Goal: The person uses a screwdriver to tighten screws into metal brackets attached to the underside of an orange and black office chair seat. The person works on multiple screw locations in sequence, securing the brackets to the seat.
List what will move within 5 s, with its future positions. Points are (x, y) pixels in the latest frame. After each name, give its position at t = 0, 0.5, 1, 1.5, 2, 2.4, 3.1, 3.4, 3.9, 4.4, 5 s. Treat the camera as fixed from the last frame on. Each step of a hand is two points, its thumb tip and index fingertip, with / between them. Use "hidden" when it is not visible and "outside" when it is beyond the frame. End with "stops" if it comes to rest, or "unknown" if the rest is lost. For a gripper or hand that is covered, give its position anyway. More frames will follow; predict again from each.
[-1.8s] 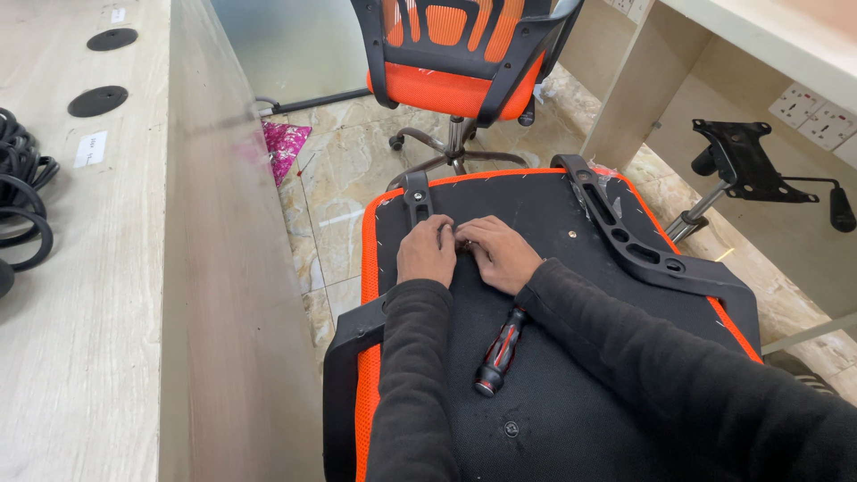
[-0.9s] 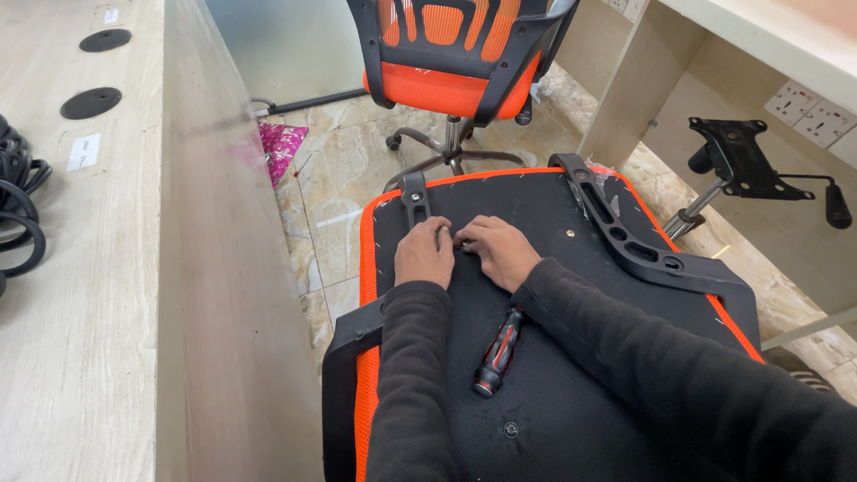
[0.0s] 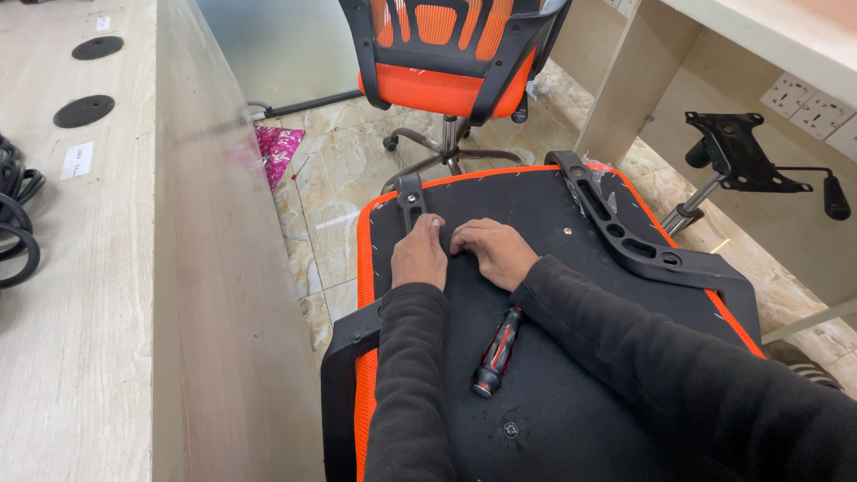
left hand: (435, 220)/(438, 222) (435, 223)/(438, 224) (439, 227)/(439, 225) (438, 247)/(439, 234) (457, 249)/(446, 238) (459, 246)/(446, 234) (453, 238)/(450, 232) (437, 233)/(440, 227) stops
right hand: (466, 248)/(452, 245) (466, 249)/(451, 248) (461, 248)/(450, 235) (460, 245)/(452, 233) (462, 240)/(448, 224) (459, 238)/(457, 232) (460, 251)/(457, 235) (455, 246)/(454, 227) stops

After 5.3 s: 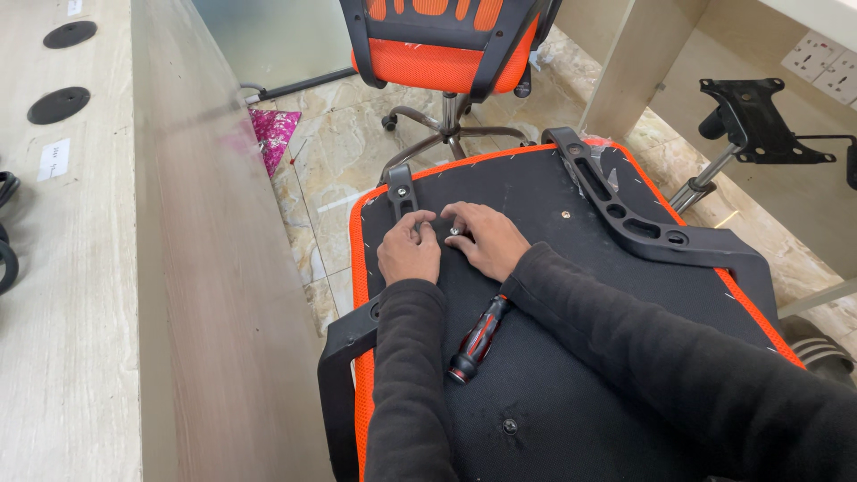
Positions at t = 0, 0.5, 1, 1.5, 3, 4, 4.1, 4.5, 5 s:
silver bolt: (454, 232) (454, 231) (455, 233) (455, 232) (470, 297) stops
black screw: hidden hidden hidden hidden hidden (450, 205) (449, 209) (458, 232) (453, 228)
left hand: (426, 225)/(427, 219) (425, 225)/(428, 219) (425, 226)/(428, 218) (426, 225)/(429, 218) (430, 216)/(427, 198) (408, 206)/(413, 194) (403, 211)/(409, 199) (424, 222)/(430, 213) (441, 233)/(443, 221)
right hand: (452, 243)/(444, 213) (454, 243)/(440, 211) (462, 236)/(445, 209) (448, 242)/(450, 218) (468, 286)/(456, 279) (460, 217)/(455, 209) (461, 216)/(456, 211) (464, 228)/(458, 223) (456, 240)/(455, 230)

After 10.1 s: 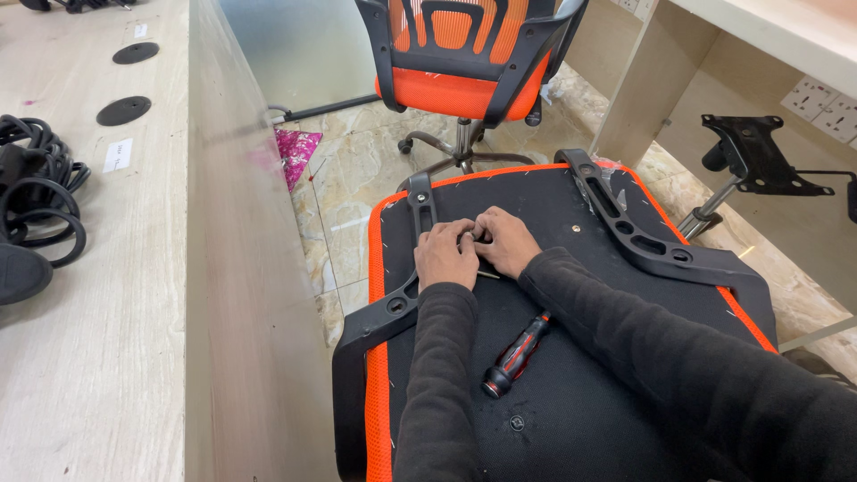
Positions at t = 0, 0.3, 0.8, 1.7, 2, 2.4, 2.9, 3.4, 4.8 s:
red and black screwdriver: (518, 352) (518, 352) (520, 345) (524, 144) (491, 135) (496, 138) (489, 141) (487, 143) (466, 147)
left hand: (468, 236)/(470, 227) (466, 237)/(472, 231) (515, 265)/(498, 244) (477, 244)/(469, 225) (475, 238)/(466, 215) (479, 237)/(464, 212) (480, 233)/(465, 212) (477, 231)/(465, 212) (473, 223)/(470, 211)
right hand: (472, 245)/(479, 236) (488, 266)/(481, 237) (571, 325)/(554, 315) (498, 206)/(494, 206) (478, 196)/(475, 196) (478, 200)/(474, 199) (476, 200)/(469, 199) (474, 200)/(466, 198) (465, 203)/(462, 202)

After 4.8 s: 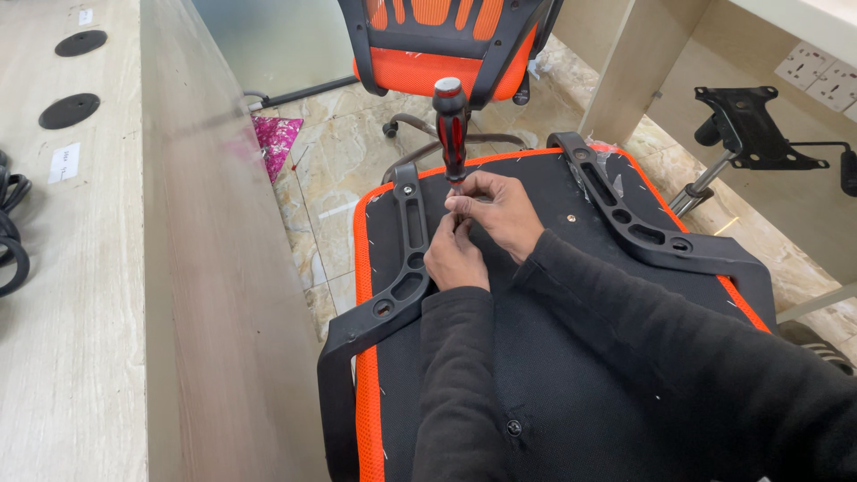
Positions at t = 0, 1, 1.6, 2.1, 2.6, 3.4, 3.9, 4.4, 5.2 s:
red and black screwdriver: (453, 139) (437, 139) (433, 142) (430, 145) (442, 139) (454, 131) (451, 139) (447, 141) (456, 146)
left hand: (462, 221)/(459, 207) (465, 221)/(453, 206) (463, 223)/(457, 209) (467, 224)/(455, 210) (464, 227)/(454, 210) (466, 228)/(459, 218) (465, 229)/(461, 219) stops

